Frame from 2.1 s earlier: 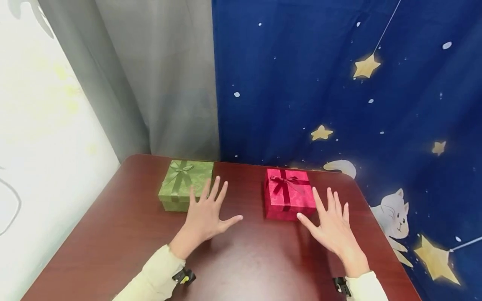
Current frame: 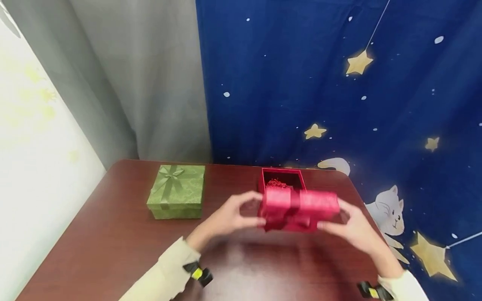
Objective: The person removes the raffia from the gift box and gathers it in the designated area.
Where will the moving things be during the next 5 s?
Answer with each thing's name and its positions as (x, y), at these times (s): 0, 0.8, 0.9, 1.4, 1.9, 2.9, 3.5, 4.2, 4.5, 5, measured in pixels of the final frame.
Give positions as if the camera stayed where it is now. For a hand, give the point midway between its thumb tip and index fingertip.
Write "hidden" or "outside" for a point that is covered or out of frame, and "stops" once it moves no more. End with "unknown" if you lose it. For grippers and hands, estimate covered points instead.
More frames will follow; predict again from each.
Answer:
red gift box lid with bow: (299, 209) (290, 255) stops
bunch of red raffia: (277, 183) (277, 183) (277, 183) (277, 183) (275, 187) (277, 188) (329, 192) (329, 207) (335, 209) (335, 209)
left hand: (262, 215) (256, 253) (257, 253) (258, 221) (265, 188) (265, 186) (264, 186) (264, 184) (249, 196) (179, 226)
right hand: (312, 214) (309, 257) (310, 257) (307, 237) (271, 189) (271, 186) (327, 182) (325, 194) (308, 197) (244, 206)

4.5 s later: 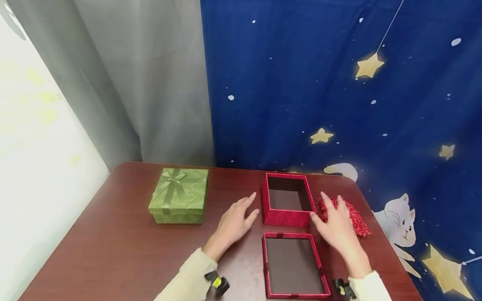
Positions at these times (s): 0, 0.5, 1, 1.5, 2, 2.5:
green gift box lid with bow: (179, 190) (179, 190) (179, 190) (181, 189) (180, 186) (171, 177)
left hand: (253, 202) (181, 232) (139, 190) (155, 188) (153, 183) (139, 178)
right hand: (314, 205) (247, 213) (206, 186) (198, 188) (198, 185) (191, 174)

